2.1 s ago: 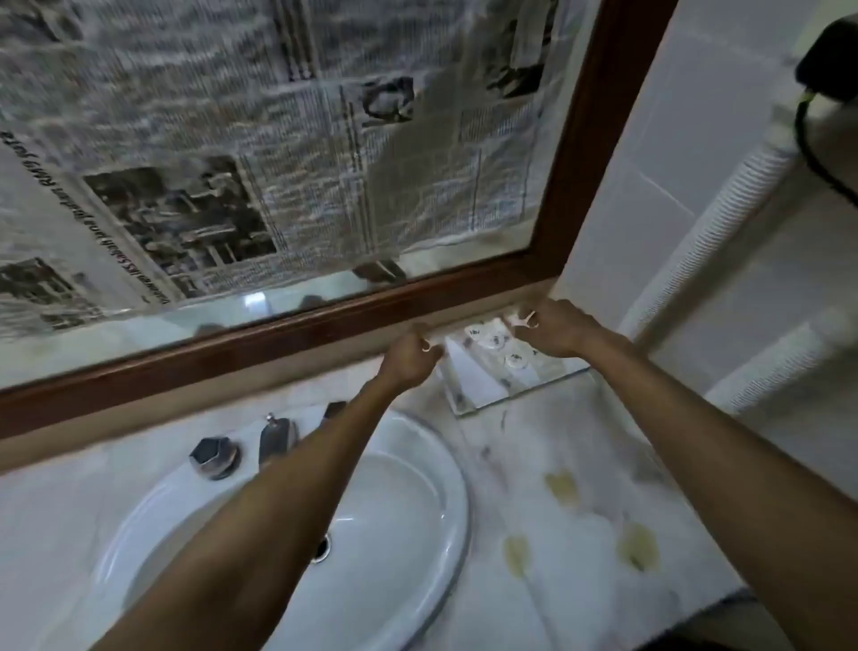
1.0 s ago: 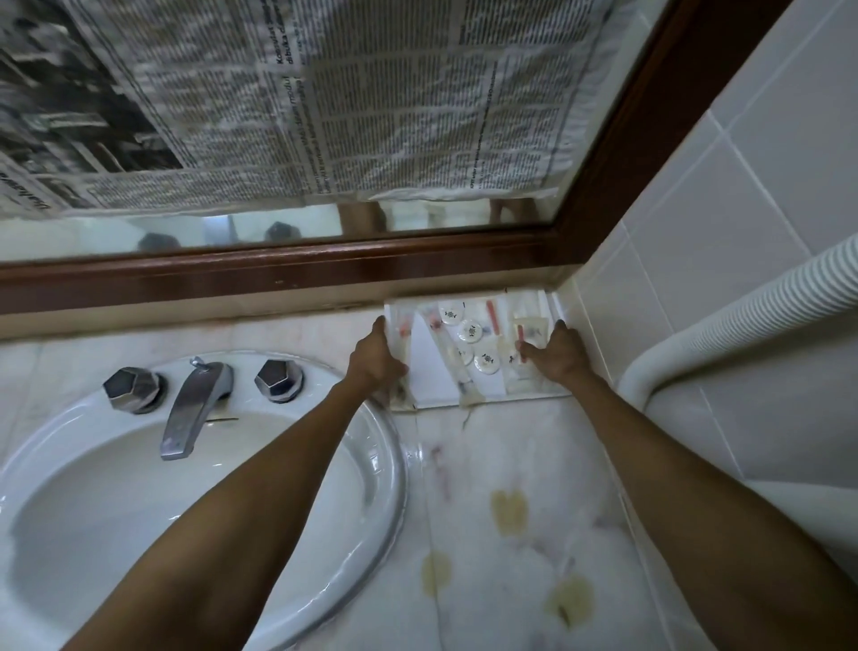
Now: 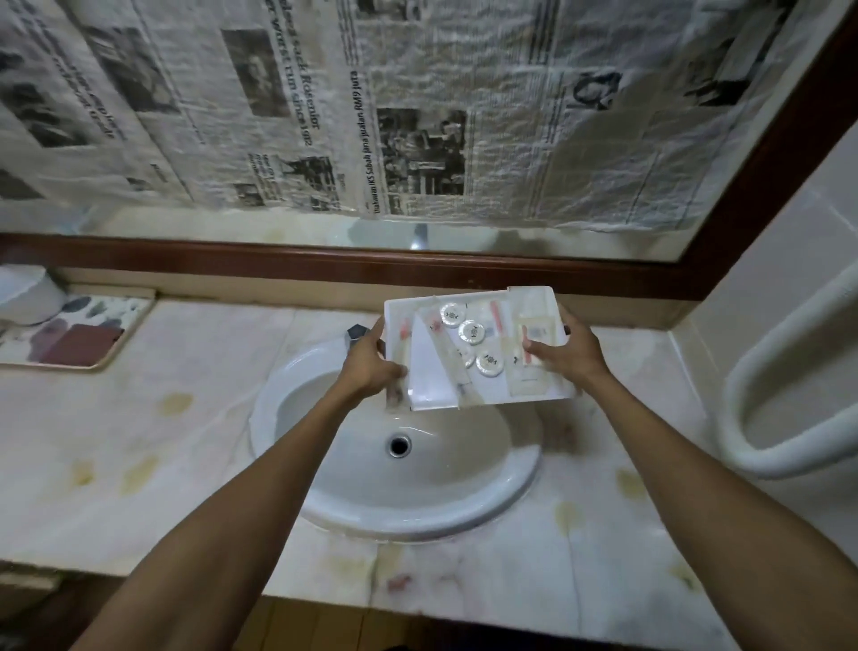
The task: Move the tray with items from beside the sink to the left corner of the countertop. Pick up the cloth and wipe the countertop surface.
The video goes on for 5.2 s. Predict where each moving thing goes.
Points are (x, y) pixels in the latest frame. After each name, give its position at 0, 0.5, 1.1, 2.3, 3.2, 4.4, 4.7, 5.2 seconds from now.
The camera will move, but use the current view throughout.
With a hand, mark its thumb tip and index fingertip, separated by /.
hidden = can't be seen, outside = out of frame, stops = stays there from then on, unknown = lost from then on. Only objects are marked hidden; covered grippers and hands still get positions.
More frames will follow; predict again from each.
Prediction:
white tray of toiletries: (475, 349) (260, 422) (54, 436) outside outside outside stops
left hand: (402, 372)/(396, 324) (146, 482)/(120, 425) outside outside outside (7, 349)/(12, 342) (63, 327)/(56, 320) (62, 313)/(57, 291)
right hand: (521, 345)/(540, 315) (306, 411)/(339, 352) (71, 410)/(113, 351) outside/(5, 393) outside (90, 333)/(107, 325) (130, 340)/(153, 329) (124, 340)/(161, 333)

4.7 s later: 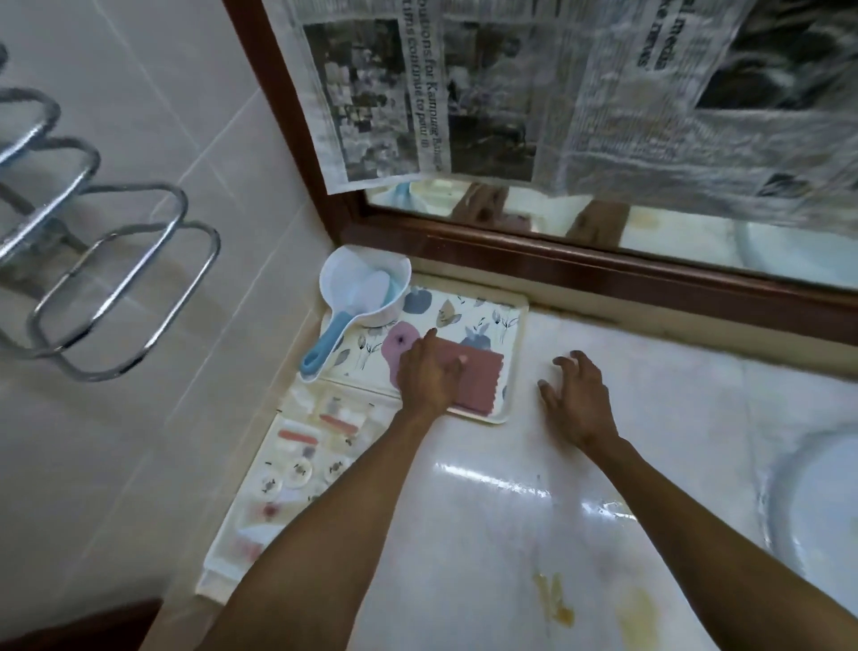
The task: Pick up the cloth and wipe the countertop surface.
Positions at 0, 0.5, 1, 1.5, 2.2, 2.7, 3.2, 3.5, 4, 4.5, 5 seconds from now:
dark pink cloth: (465, 375) (479, 369) (628, 383) (584, 390) (659, 403) (704, 381) (680, 366) (697, 405) (706, 440) (600, 390) (546, 441)
left hand: (463, 356)/(434, 335) (480, 344)/(472, 308) (632, 358)/(629, 336) (635, 400)/(616, 363) (706, 433)/(708, 394) (765, 397)/(753, 363) (737, 380)/(728, 350) (745, 439)/(757, 408) (755, 480)/(776, 450) (639, 412)/(644, 379) (588, 465)/(584, 427)
right hand: (544, 384)/(559, 366) (555, 391)/(566, 371) (674, 397)/(687, 378) (697, 398)/(703, 378) (781, 418)/(781, 402) (818, 425)/(819, 412) (841, 427)/(830, 410) (837, 424)/(828, 410) (829, 425)/(819, 414) (729, 408)/(732, 385) (668, 396)/(690, 376)

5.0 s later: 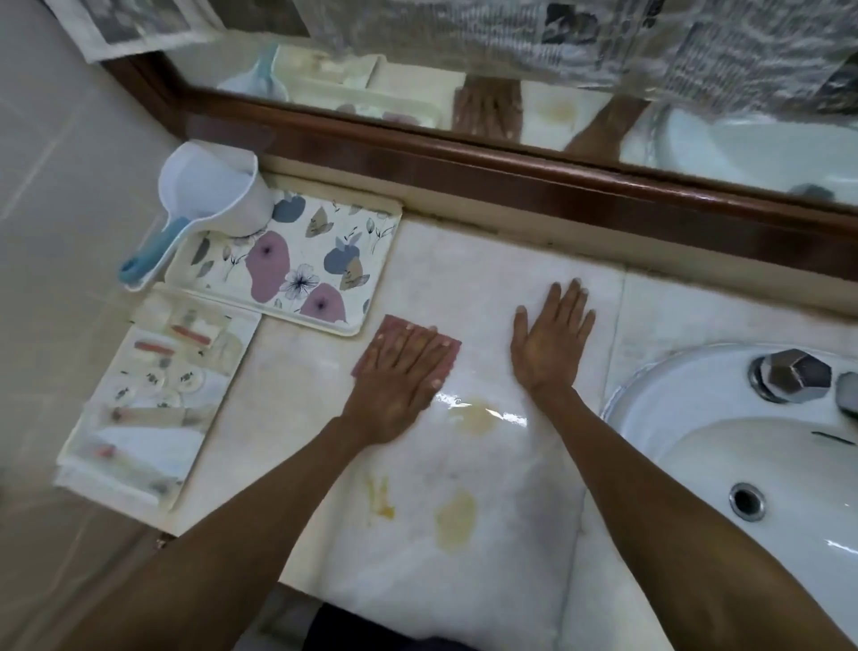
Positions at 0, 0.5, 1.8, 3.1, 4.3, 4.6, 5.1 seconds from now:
dark pink cloth: (406, 356) (397, 365) (459, 361) (492, 400) (373, 590) (291, 523) (314, 514)
left hand: (430, 378)/(437, 341) (419, 378)/(427, 342) (490, 374)/(487, 335) (519, 413)/(528, 382) (398, 623)/(413, 571) (321, 518)/(310, 470) (345, 517)/(346, 476)
right hand: (527, 310)/(559, 289) (538, 330)/(557, 303) (647, 442)/(663, 413) (642, 429)/(660, 406) (509, 458)/(517, 421) (477, 453)/(487, 415) (475, 451)/(487, 416)

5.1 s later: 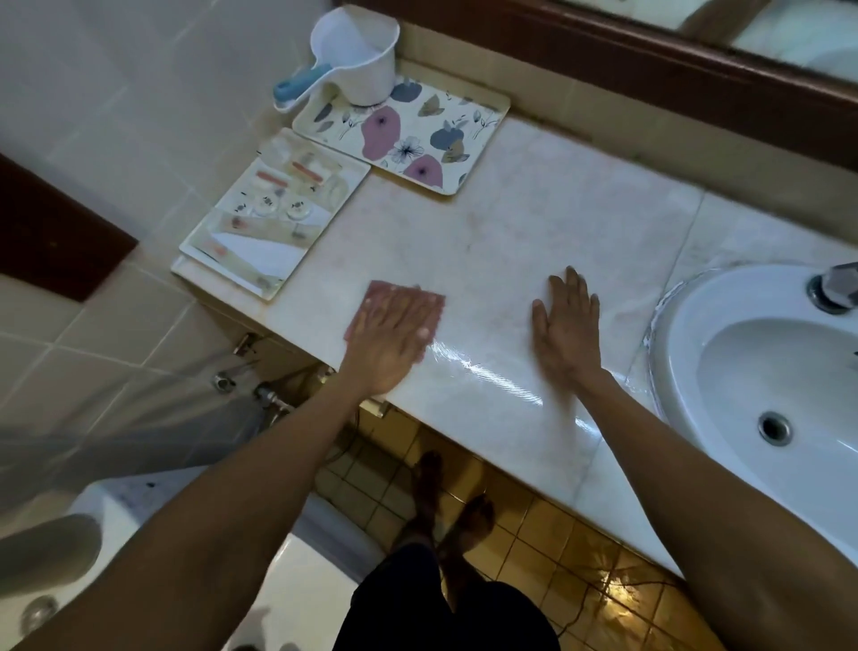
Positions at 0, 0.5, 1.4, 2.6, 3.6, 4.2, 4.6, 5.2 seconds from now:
dark pink cloth: (395, 319) (393, 330) (372, 223) (487, 355) (613, 415) (648, 477) (621, 460) outside
left hand: (421, 328)/(429, 294) (410, 352)/(426, 318) (394, 234)/(398, 209) (492, 387)/(523, 358) (655, 433)/(646, 385) (691, 505)/(692, 453) (661, 474)/(650, 424) outside
right hand: (542, 302)/(557, 281) (521, 291)/(536, 270) (466, 263)/(483, 240) (665, 369)/(694, 344) (737, 460)/(727, 457) (748, 468)/(734, 458) (842, 547)/(817, 524) outside

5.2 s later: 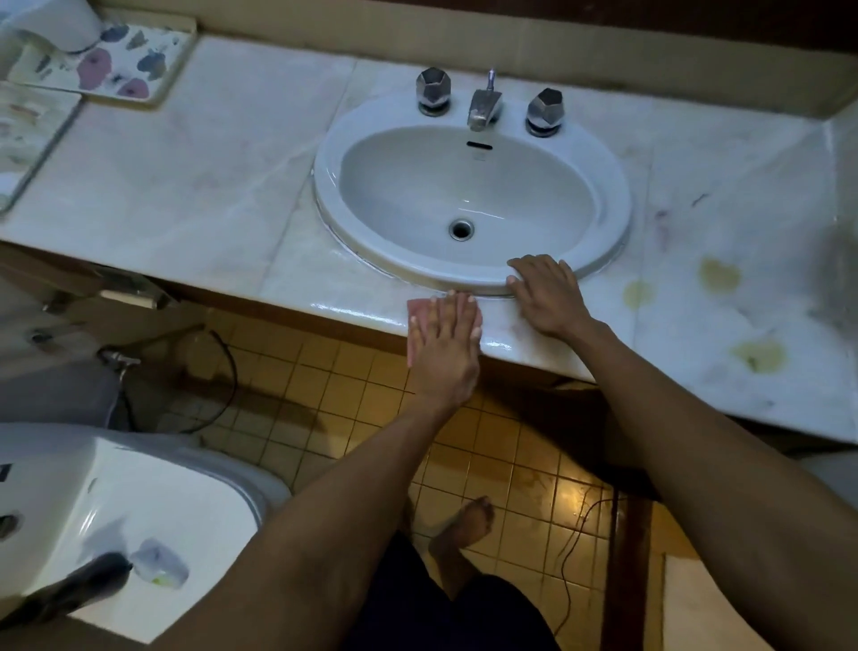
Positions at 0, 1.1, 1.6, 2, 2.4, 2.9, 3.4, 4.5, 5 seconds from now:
dark pink cloth: (441, 330) (398, 312) (532, 325) (621, 293) (623, 309) (652, 331) (736, 353) (806, 316) (807, 338)
left hand: (471, 328)/(463, 293) (426, 336)/(425, 290) (570, 353)/(573, 308) (656, 293)/(646, 261) (647, 337)/(665, 302) (672, 364)/(697, 335) (753, 389)/(787, 369) (855, 338)/outside (845, 371)/outside
right hand: (515, 277)/(512, 266) (521, 278)/(514, 263) (686, 315)/(691, 290) (823, 354)/(833, 342) (812, 365)/(825, 344) (807, 381)/(825, 357) (825, 421)/(839, 397) (836, 428)/(842, 406) (835, 430)/(841, 407)

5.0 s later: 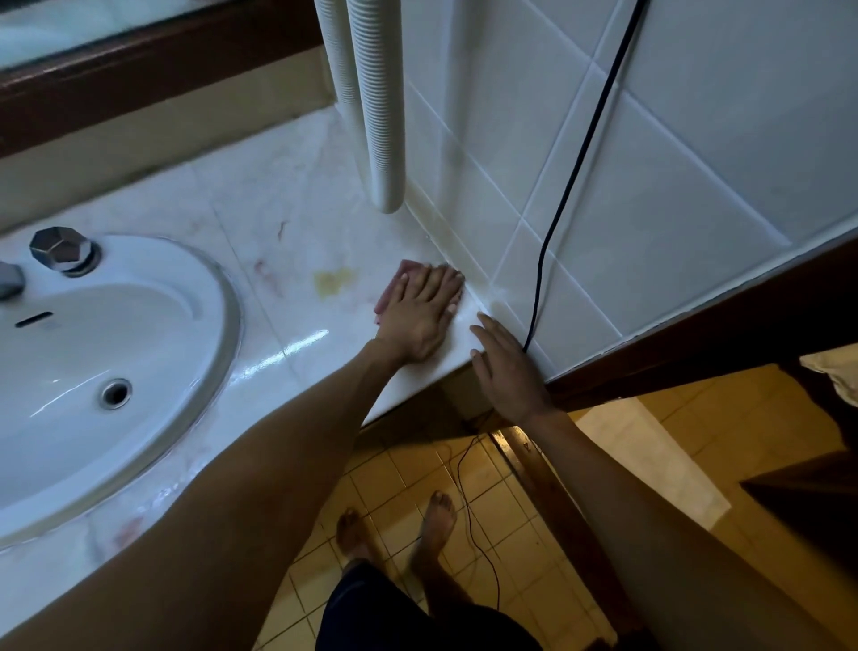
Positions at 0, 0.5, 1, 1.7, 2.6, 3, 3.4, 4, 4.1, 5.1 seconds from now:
dark pink cloth: (417, 294) (374, 344) (323, 275) (320, 326) (170, 198) (261, 144) (248, 155) (261, 145) (277, 135) (264, 211)
left hand: (451, 302)/(454, 271) (405, 364)/(415, 327) (352, 269)/(347, 242) (355, 344)/(359, 306) (200, 188)/(188, 164) (289, 140)/(284, 118) (270, 160)/(269, 140) (278, 155)/(280, 128) (294, 138)/(294, 118) (287, 219)/(284, 191)
right hand: (476, 350)/(473, 326) (453, 329)/(452, 304) (419, 303)/(423, 277) (414, 300)/(422, 278) (303, 203)/(316, 182) (315, 196)/(333, 175) (315, 193)/(331, 172) (317, 195)/(332, 173) (316, 195)/(331, 173) (345, 220)/(362, 200)

